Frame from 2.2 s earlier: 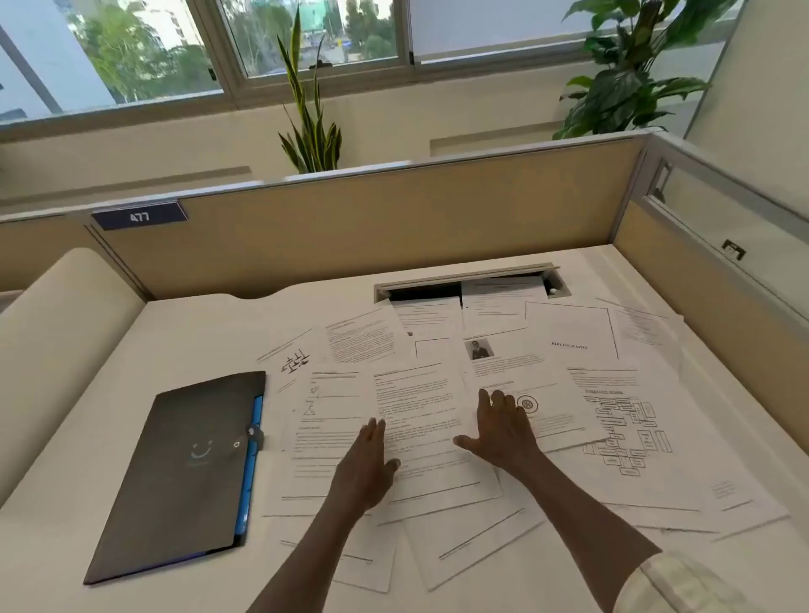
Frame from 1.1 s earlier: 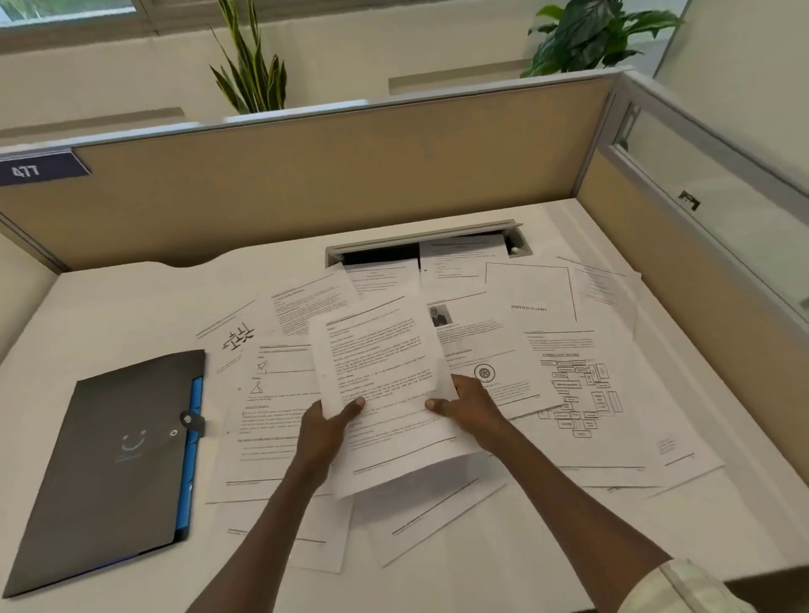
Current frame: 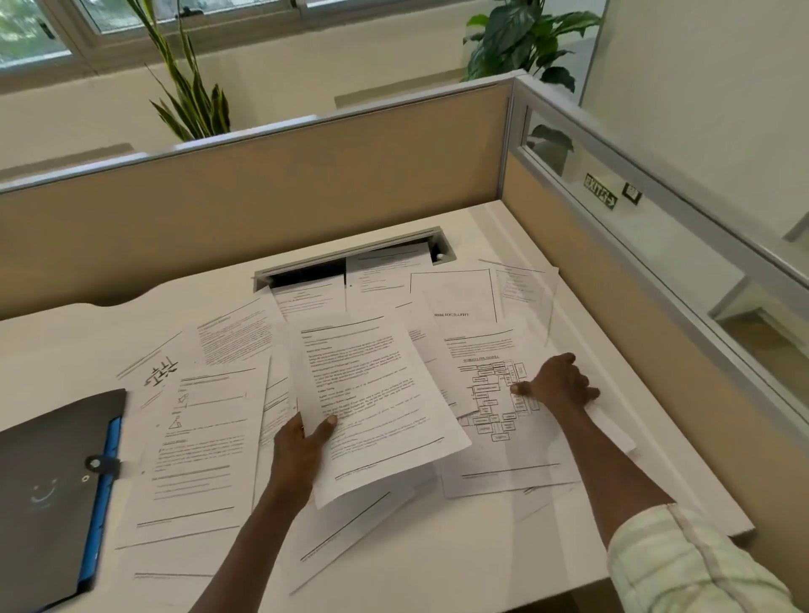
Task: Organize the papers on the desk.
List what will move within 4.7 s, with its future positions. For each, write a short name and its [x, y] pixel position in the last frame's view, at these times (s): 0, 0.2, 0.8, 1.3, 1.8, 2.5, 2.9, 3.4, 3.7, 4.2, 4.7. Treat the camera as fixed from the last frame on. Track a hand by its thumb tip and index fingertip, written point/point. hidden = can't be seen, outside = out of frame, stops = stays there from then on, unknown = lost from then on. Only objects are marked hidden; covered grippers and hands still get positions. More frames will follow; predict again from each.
printed text sheet: [370, 404] [376, 404] [372, 393] [319, 323] hidden hidden hidden hidden hidden hidden hidden
sheets with flowchart page: [499, 404] [504, 404] [539, 310] [427, 312] [377, 316] [371, 350] [350, 359] [324, 360] [329, 357] [331, 360] [349, 354]
sheets with bibliography title page: [453, 311] [453, 311] [453, 311] [453, 311] [453, 311] [453, 311] [453, 311] [448, 310] [452, 314] [494, 272] [433, 220]
left hand: [335, 421]/[331, 408] [340, 424]/[336, 411] [333, 411]/[331, 397] [352, 366]/[356, 353] [328, 329]/[337, 318] [345, 371]/[336, 353] [319, 370]/[315, 361] [294, 372]/[288, 365] [301, 369]/[297, 360] [302, 370]/[300, 360] [319, 361]/[321, 346]
right hand: [516, 388]/[564, 372] [544, 377]/[550, 371] [581, 267]/[582, 264] [481, 276]/[490, 277] [437, 289]/[441, 288] [408, 352]/[413, 331] [482, 338]/[519, 322] [488, 343]/[543, 340] [504, 347]/[523, 343] [548, 295]/[549, 281] [513, 246]/[520, 232]

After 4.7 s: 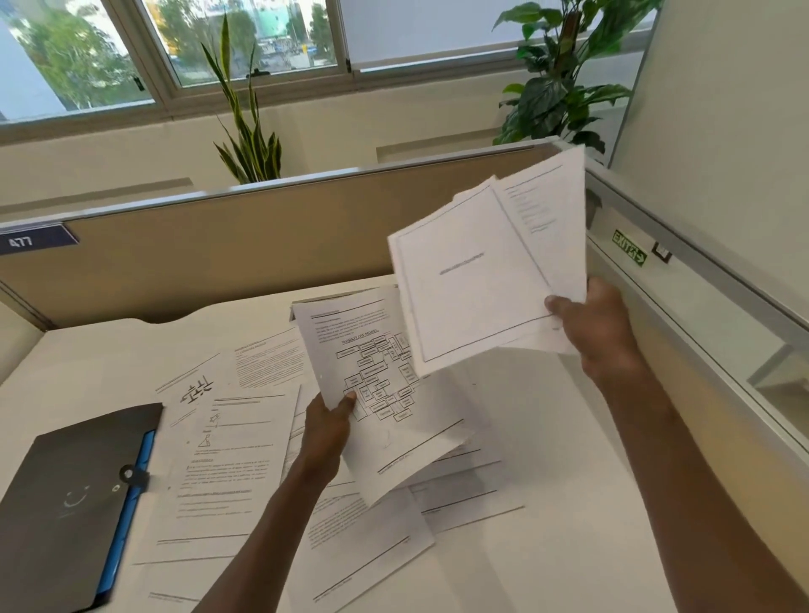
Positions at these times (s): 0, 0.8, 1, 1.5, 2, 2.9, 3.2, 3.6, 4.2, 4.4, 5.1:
sheets with bibliography title page: [470, 268] [429, 382] [417, 365] [408, 392] [396, 368] [305, 394] [296, 406] [301, 409] hidden hidden hidden
sheets with portrait photo page: hidden hidden hidden hidden hidden [423, 406] [434, 394] [423, 319] [368, 359] [359, 331] [363, 374]
left hand: [353, 393]/[355, 379] [365, 378]/[383, 389] [364, 357]/[377, 358] [385, 397]/[368, 372] [375, 393]/[364, 383] [291, 417]/[280, 412] [281, 423]/[272, 417] [288, 420]/[274, 412] [299, 365]/[335, 370] [337, 363]/[331, 346] [348, 387]/[337, 364]
right hand: [548, 298]/[556, 286] [472, 394]/[479, 369] [461, 379]/[472, 355] [434, 395]/[449, 366] [443, 409]/[452, 382] [453, 448]/[473, 431] [470, 406]/[480, 392] [472, 329]/[485, 329] [416, 388]/[423, 368] [413, 369]/[420, 353] [405, 386]/[403, 362]

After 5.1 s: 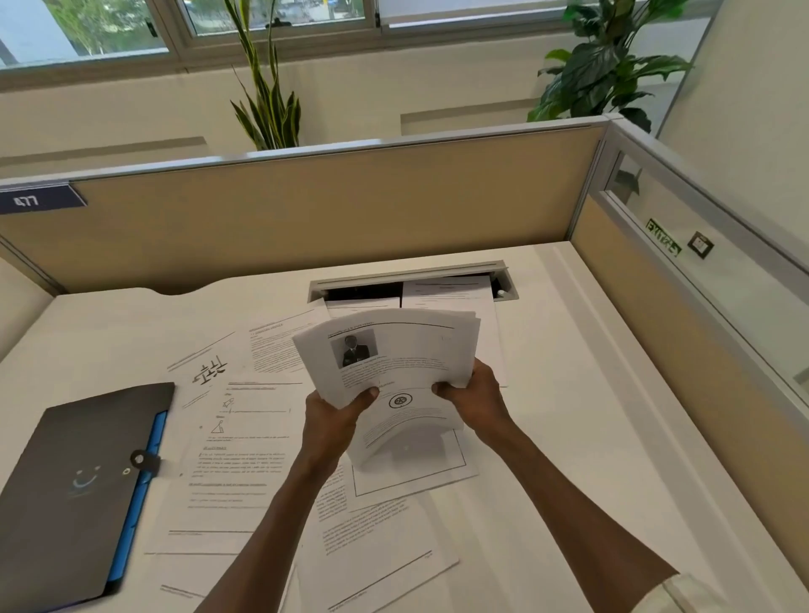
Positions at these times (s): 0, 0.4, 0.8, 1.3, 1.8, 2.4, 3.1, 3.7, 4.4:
sheets with portrait photo page: [394, 379] [364, 357] [338, 354] [327, 361] [321, 373] [318, 384] [305, 403] [290, 361] hidden
sheets with chapter title page: [411, 465] [411, 465] [411, 465] [411, 465] [411, 465] [437, 406] [452, 361] [387, 372] [420, 355]
left hand: [376, 390]/[366, 365] [344, 372]/[337, 358] [317, 367]/[306, 358] [307, 375]/[296, 364] [301, 389]/[287, 376] [299, 400]/[286, 388] [284, 410]/[271, 402] [333, 410]/[329, 397] [383, 363]/[367, 346]
right hand: [436, 390]/[436, 366] [483, 370]/[490, 362] [471, 373]/[504, 366] [506, 384]/[511, 372] [470, 424]/[517, 407] [486, 427]/[512, 419] [529, 387]/[544, 403] [469, 390]/[474, 385] [459, 363]/[470, 347]

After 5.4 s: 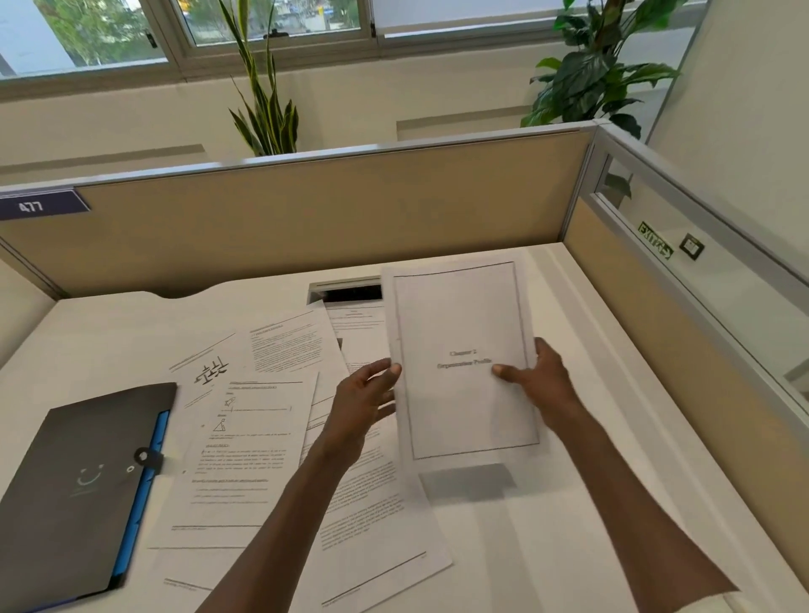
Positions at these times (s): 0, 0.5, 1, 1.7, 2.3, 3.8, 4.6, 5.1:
sheets with chapter title page: [463, 360] [528, 400] stops
text sheet with small sketches: [236, 455] [236, 455] [214, 479] [208, 503] [212, 495] [217, 449] [173, 393] [172, 392]
sheet with text paragraphs: [369, 506] [369, 506] [337, 514] [341, 501] [325, 509] hidden hidden hidden
sheet with hexagon logo: [192, 575] [192, 575] [192, 575] [192, 575] [192, 575] [192, 575] [192, 575] [264, 467]
left hand: [399, 369]/[398, 364] [330, 478]/[317, 458] [302, 514]/[269, 488] [295, 514]/[289, 484] [242, 503]/[229, 486] [283, 426]/[267, 404] [203, 396]/[197, 394] [186, 396]/[187, 393]
right hand: [491, 369]/[511, 348] [543, 400]/[578, 374] [389, 499]/[425, 460] [398, 489]/[420, 472] [388, 500]/[393, 484] [365, 432]/[370, 413] [329, 518]/[384, 475] [418, 440]/[420, 437]

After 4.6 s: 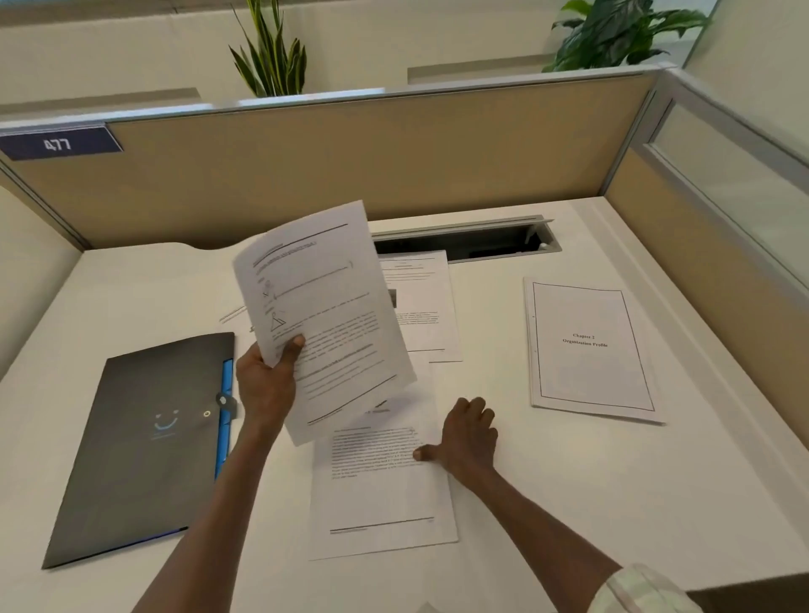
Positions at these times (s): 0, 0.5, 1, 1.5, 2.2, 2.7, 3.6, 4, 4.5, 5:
text sheet with small sketches: [322, 322] [299, 331] [304, 319] hidden hidden hidden hidden hidden hidden hidden
sheet with hexagon logo: [382, 455] [453, 397] [399, 314] [373, 283] [323, 324] [272, 319] [287, 315] [303, 312] [308, 313] [294, 321]
sheet with heading and dense text: [349, 304] [349, 304] hidden hidden hidden [348, 291] [400, 326] [437, 339] [445, 326] [433, 254]
sheet with small dark picture: [420, 307] [420, 307] [420, 307] [420, 307] [420, 307] [413, 298] [475, 316] [486, 300] [482, 288] hidden
left hand: [299, 337]/[292, 336] [273, 339]/[271, 337] [329, 327]/[326, 327] [323, 285]/[340, 287] [300, 346]/[290, 336] [257, 343]/[248, 333] [273, 337]/[261, 329] [287, 333]/[273, 326] [292, 334]/[280, 328] [276, 338]/[267, 335]
right hand: [413, 453]/[460, 415] [496, 381]/[497, 379] [449, 296]/[456, 303] [423, 288]/[429, 280] [438, 355]/[405, 340] [377, 369]/[374, 344] [432, 353]/[448, 343] [486, 348]/[498, 347] [501, 335]/[500, 332] [491, 265]/[495, 236]

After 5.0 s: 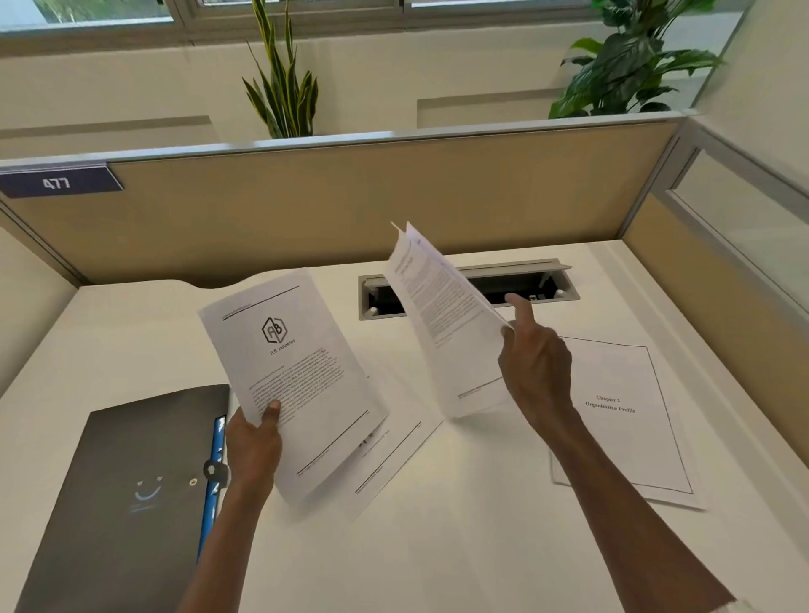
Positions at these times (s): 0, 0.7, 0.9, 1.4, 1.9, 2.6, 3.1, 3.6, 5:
sheet with hexagon logo: [293, 379] [288, 347] [297, 343] hidden hidden hidden hidden hidden hidden
sheet with heading and dense text: [449, 322] [386, 385] [389, 391] [378, 359] [378, 388] [272, 364] [252, 380] [265, 383] hidden
sheet with black drawings: [386, 442] [386, 442] [386, 442] [386, 442] [386, 442] [358, 442] [373, 398] [396, 334] [440, 424]
left hand: [273, 401]/[264, 396] [340, 425]/[349, 406] [321, 390]/[346, 391] [352, 387]/[332, 363] [362, 410]/[353, 394] [248, 399]/[240, 398] [237, 415]/[231, 419] [247, 413]/[239, 411] [426, 440]/[407, 415]
right hand: [512, 331]/[517, 299] [426, 391]/[440, 374] [426, 403]/[431, 383] [420, 384]/[429, 363] [416, 406]/[420, 380] [379, 427]/[417, 383] [407, 426]/[418, 419] [435, 382]/[452, 370] [476, 421]/[482, 399]

